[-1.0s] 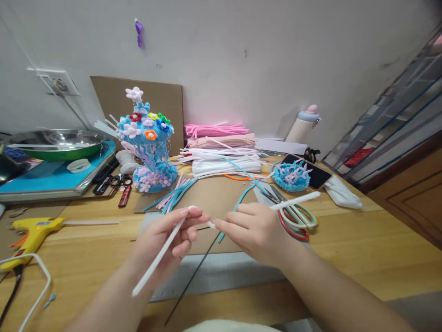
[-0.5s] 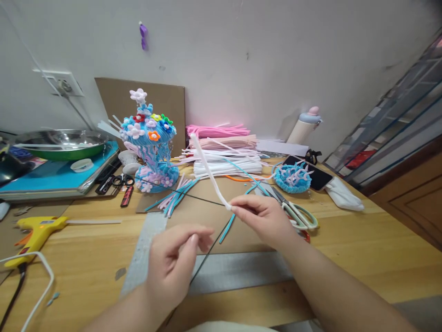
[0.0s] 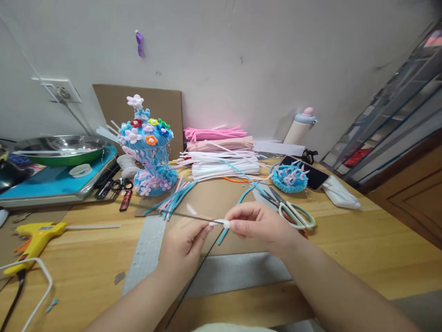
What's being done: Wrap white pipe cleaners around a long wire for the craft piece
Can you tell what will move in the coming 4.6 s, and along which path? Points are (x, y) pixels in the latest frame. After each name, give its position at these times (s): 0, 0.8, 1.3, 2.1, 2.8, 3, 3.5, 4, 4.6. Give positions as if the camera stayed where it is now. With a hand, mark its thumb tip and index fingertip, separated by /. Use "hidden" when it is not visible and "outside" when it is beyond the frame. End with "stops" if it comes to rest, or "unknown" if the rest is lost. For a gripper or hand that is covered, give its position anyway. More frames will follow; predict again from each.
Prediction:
long wire wrapped in white: (228, 224) (232, 217) (227, 211) (231, 205) (228, 222) (230, 215) (224, 225) (228, 205) (228, 219)
white pipe cleaner: (202, 219) (181, 237) (186, 197) (218, 224) (185, 226) (191, 199) (201, 198) (221, 225) (198, 212)
left hand: (208, 228)/(217, 223) (195, 213)/(202, 223) (201, 235)/(208, 223) (216, 238)/(219, 245) (189, 208)/(206, 205) (190, 238)/(204, 241) (196, 240)/(206, 235) (215, 238)/(220, 240) (163, 214)/(196, 205)
right hand: (227, 225)/(224, 226) (223, 225)/(212, 221) (227, 210)/(220, 210) (231, 206)/(226, 206) (216, 228)/(214, 226) (222, 217)/(218, 217) (224, 227)/(225, 230) (229, 207)/(225, 208) (224, 222)/(214, 220)

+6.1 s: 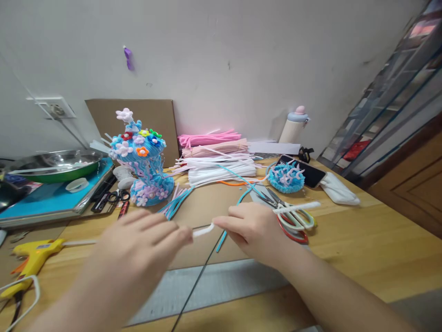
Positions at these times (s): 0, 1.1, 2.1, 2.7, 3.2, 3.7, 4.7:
long wire wrapped in white: (231, 221) (217, 256) (215, 255) (233, 222) (228, 211) (216, 234) (217, 230)
white pipe cleaner: (198, 233) (194, 241) (199, 246) (195, 230) (213, 226) (194, 228) (205, 234)
left hand: (189, 244)/(198, 240) (181, 220)/(183, 227) (195, 227)/(195, 236) (183, 227)/(184, 235) (214, 243)/(213, 257) (179, 215)/(182, 221) (192, 233)/(199, 239)
right hand: (227, 224)/(215, 224) (224, 248)/(214, 251) (222, 251)/(211, 253) (225, 225)/(216, 228) (227, 213)/(217, 214) (227, 226)/(215, 232) (227, 222)/(218, 227)

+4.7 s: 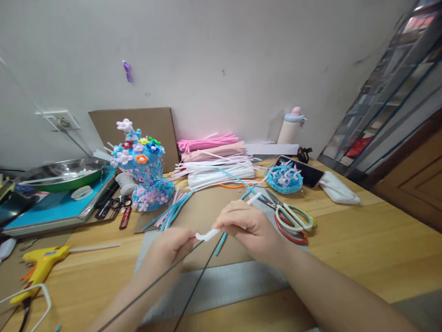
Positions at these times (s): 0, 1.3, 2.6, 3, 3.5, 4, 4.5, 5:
long wire wrapped in white: (212, 233) (237, 208) (218, 212) (230, 215) (234, 210) (211, 227) (244, 207) (215, 218)
white pipe cleaner: (202, 237) (203, 229) (205, 221) (197, 232) (203, 221) (199, 233) (201, 226) (203, 222)
left hand: (190, 237)/(197, 243) (191, 243)/(194, 244) (204, 238)/(205, 251) (182, 228)/(183, 235) (207, 238)/(208, 253) (191, 233)/(189, 243) (192, 234)/(191, 241) (195, 233)/(196, 241)
right hand: (221, 225)/(213, 231) (228, 217)/(214, 220) (227, 212)/(215, 213) (226, 220)/(213, 224) (229, 212)/(215, 212) (220, 219)/(211, 225) (225, 219)/(213, 221) (222, 214)/(212, 218)

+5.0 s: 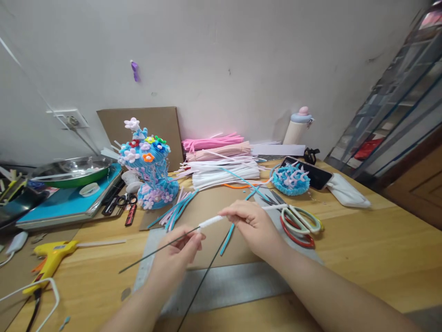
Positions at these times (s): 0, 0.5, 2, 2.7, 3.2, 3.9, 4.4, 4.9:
long wire wrapped in white: (221, 218) (241, 209) (255, 183) (258, 172) (251, 181) (245, 180) (212, 214) (205, 208)
white pipe cleaner: (209, 221) (207, 223) (220, 219) hidden hidden hidden hidden hidden
white pipe cleaner: hidden hidden hidden hidden hidden (220, 185) (227, 159) (195, 146)
left hand: (200, 232)/(202, 241) (195, 226)/(199, 233) (210, 235)/(209, 238) (211, 189)/(211, 185) (212, 164)/(210, 162) (229, 208)/(225, 213) (214, 227)/(214, 229) (212, 228)/(206, 218)
right hand: (227, 214)/(217, 218) (233, 218)/(219, 220) (210, 233)/(206, 232) (251, 190)/(253, 194) (248, 198)/(250, 203) (242, 208)/(242, 214) (219, 247)/(219, 257) (214, 243)/(214, 256)

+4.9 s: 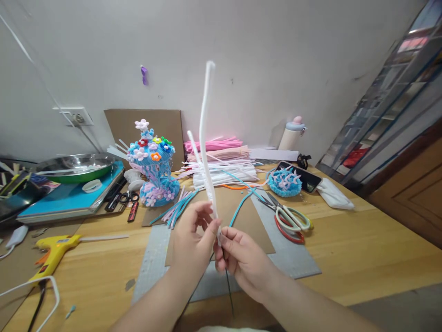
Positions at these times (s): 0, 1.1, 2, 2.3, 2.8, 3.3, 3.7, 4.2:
long wire wrapped in white: (211, 203) (240, 182) (242, 173) (252, 180) (234, 179) (230, 181) (227, 181) (248, 173)
white pipe cleaner: (203, 148) (275, 172) (233, 227) (229, 224) (251, 212) (237, 221) (260, 211) (218, 212)
left hand: (217, 220)/(211, 211) (223, 230)/(217, 241) (221, 231)/(214, 241) (225, 244)/(218, 254) (222, 237)/(218, 249) (221, 236)/(216, 248) (220, 235)/(214, 248) (222, 245)/(215, 255)
right hand: (219, 233)/(218, 244) (218, 228)/(218, 232) (229, 227)/(227, 234) (225, 225)/(222, 230) (227, 235)/(227, 234) (224, 231)/(224, 233) (223, 232)/(224, 239) (226, 237)/(214, 235)

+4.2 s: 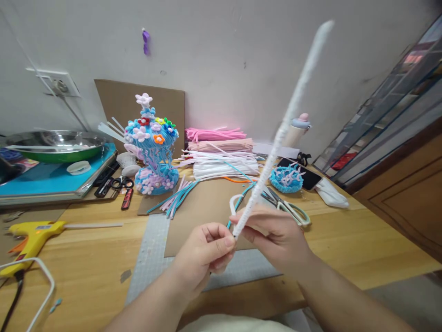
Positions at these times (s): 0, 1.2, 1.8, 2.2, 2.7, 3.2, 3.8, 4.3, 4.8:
long wire wrapped in white: (271, 161) (236, 193) (252, 180) (259, 174) (337, 197) (279, 183) (245, 171) (254, 173) (242, 171)
white pipe cleaner: (233, 203) (287, 207) (323, 221) (271, 206) (214, 202) (198, 176) (253, 242) (237, 285) (269, 188)
left hand: (240, 238)/(228, 248) (238, 232)/(239, 241) (235, 217)/(226, 227) (245, 232)/(234, 242) (277, 270)/(255, 273) (237, 226)/(235, 229) (232, 218)/(226, 223) (234, 222)/(225, 225) (240, 228)/(236, 236)
right hand: (242, 230)/(231, 228) (232, 204)/(231, 213) (255, 226)/(246, 223) (247, 217)/(240, 221) (242, 249)/(228, 247) (245, 234)/(240, 226) (236, 233)/(230, 233) (231, 238)/(225, 239) (243, 216)/(238, 218)

